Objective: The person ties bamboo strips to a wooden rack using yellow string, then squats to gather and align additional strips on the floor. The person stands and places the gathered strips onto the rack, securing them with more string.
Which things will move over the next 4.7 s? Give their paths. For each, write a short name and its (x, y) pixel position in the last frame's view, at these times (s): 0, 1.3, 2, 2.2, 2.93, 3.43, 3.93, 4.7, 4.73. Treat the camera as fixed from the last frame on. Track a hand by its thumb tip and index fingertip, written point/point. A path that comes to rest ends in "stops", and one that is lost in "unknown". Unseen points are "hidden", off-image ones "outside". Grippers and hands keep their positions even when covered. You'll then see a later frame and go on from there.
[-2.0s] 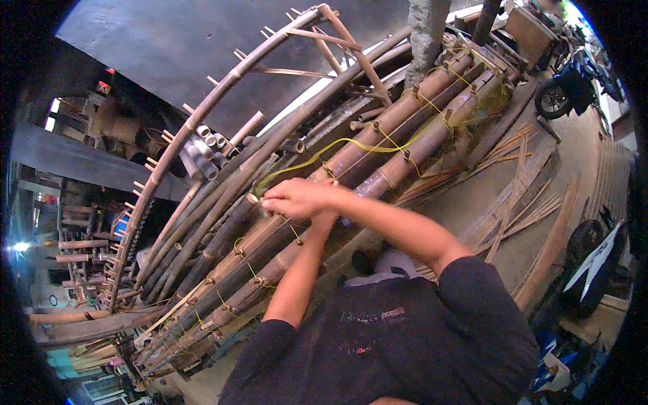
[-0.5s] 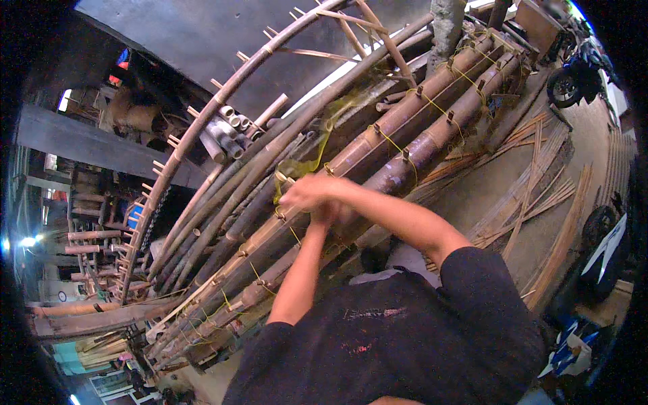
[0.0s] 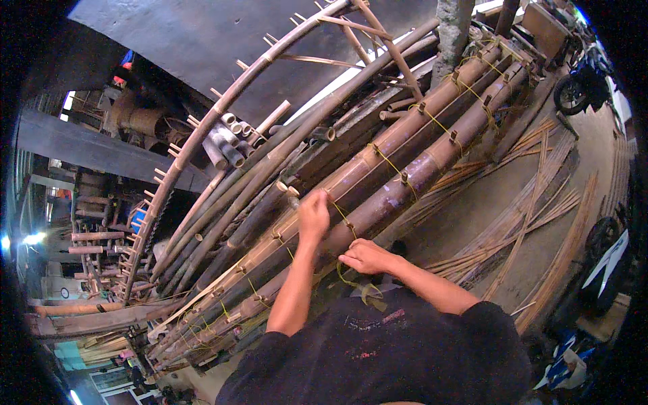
yellow string: (342, 216) (282, 270) (247, 286) stops
yellow string: (287, 249) (287, 249) (287, 249) (255, 281) (252, 294) (260, 284) (282, 301) stops
yellow string: (250, 283) (250, 283) (250, 283) (250, 283) (250, 283) (250, 283) (228, 315) (220, 320) (224, 320)
left hand: (318, 192)/(322, 195) (279, 244)/(282, 242) (230, 246)/(232, 244) (256, 276)/(250, 268) (240, 273)/(245, 271) (189, 237)/(191, 234) (234, 296)/(232, 289) (226, 299)/(229, 296) (227, 298)/(229, 296)
right hand: (344, 263)/(357, 264) (297, 300)/(310, 299) (317, 300)/(306, 304) (258, 296)/(256, 291) (263, 326)/(276, 326) (400, 323)/(391, 329) (238, 322)/(232, 319) (214, 330)/(224, 330) (224, 337)/(233, 335)

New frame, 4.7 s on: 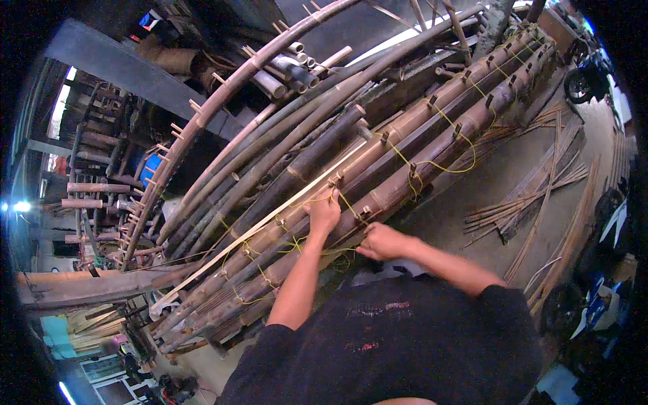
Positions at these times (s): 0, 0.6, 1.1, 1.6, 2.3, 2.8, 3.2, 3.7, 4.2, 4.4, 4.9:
yellow string: (349, 206) (340, 196) stops
yellow string: (295, 240) (295, 240) (295, 240) (286, 240) (281, 247) stops
yellow string: (258, 267) (258, 267) (258, 267) (258, 267) (258, 267) (258, 267) (251, 271) (251, 268) (260, 260) (260, 256) (268, 257)
left hand: (332, 191)/(331, 192) (293, 173)/(288, 166) (231, 244)/(232, 242) (266, 226)/(265, 214) (284, 224)/(285, 223) (270, 190)/(269, 192) (265, 260)/(260, 250) (253, 254)/(257, 252) (232, 214)/(235, 214) (178, 213)/(178, 213) (246, 276)/(244, 272)
right hand: (343, 237)/(350, 237) (352, 251)/(357, 247) (325, 295)/(328, 287) (325, 252)/(319, 251) (282, 269)/(295, 271) (304, 284)/(307, 278) (248, 275)/(249, 274) (249, 290)/(264, 292) (353, 275)/(345, 283) (346, 292)/(336, 294) (199, 302)/(201, 296)

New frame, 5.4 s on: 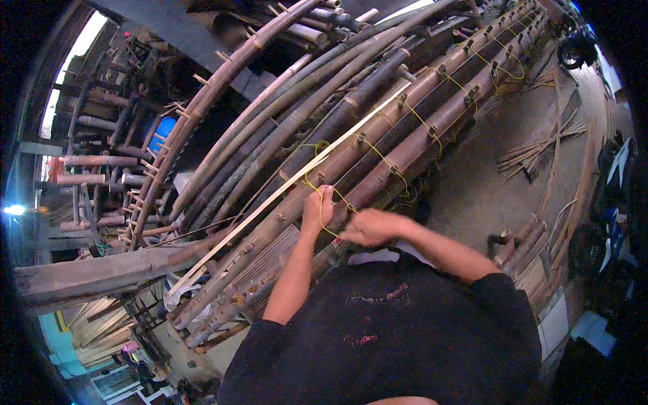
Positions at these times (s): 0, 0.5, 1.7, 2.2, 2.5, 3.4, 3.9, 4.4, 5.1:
long thin bamboo strip: hidden hidden (560, 150) (537, 160) (542, 149) (564, 101) (521, 34) (504, 31) (530, 22)
yellow string: (339, 198) (377, 176) hidden hidden hidden hidden hidden hidden hidden
left hand: (335, 188)/(334, 191) (298, 150)/(293, 154) (520, 151)/(514, 151) (484, 159)/(475, 158) (501, 156)/(493, 152) (540, 118)/(532, 124) (466, 115)/(446, 87) (441, 58)/(430, 60) (546, 22)/(538, 16)
right hand: (340, 228)/(348, 227) (438, 182)/(435, 202) (530, 184)/(526, 189) (509, 176)/(509, 182) (512, 172)/(511, 175) (566, 104)/(555, 102) (511, 33)/(506, 35) (529, 69)/(523, 74) (566, 85)/(561, 86)

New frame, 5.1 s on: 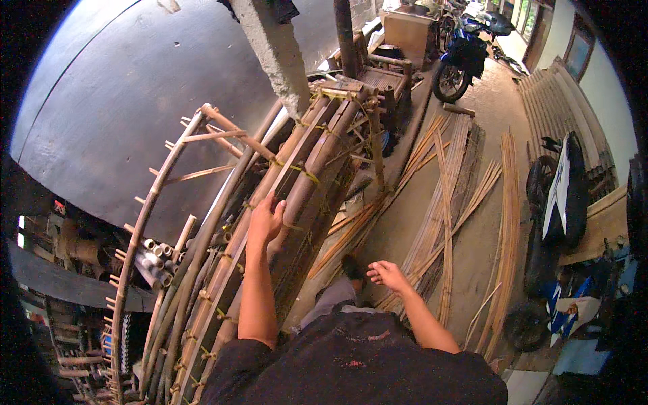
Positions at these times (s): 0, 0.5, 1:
long thin bamboo strip: (265, 218) (272, 188) (277, 205)
left hand: (281, 203)/(272, 193) (299, 147)/(296, 147) (309, 139)/(306, 137)
right hand: (374, 264)/(369, 267) (374, 206)/(371, 213) (337, 149)/(331, 157)

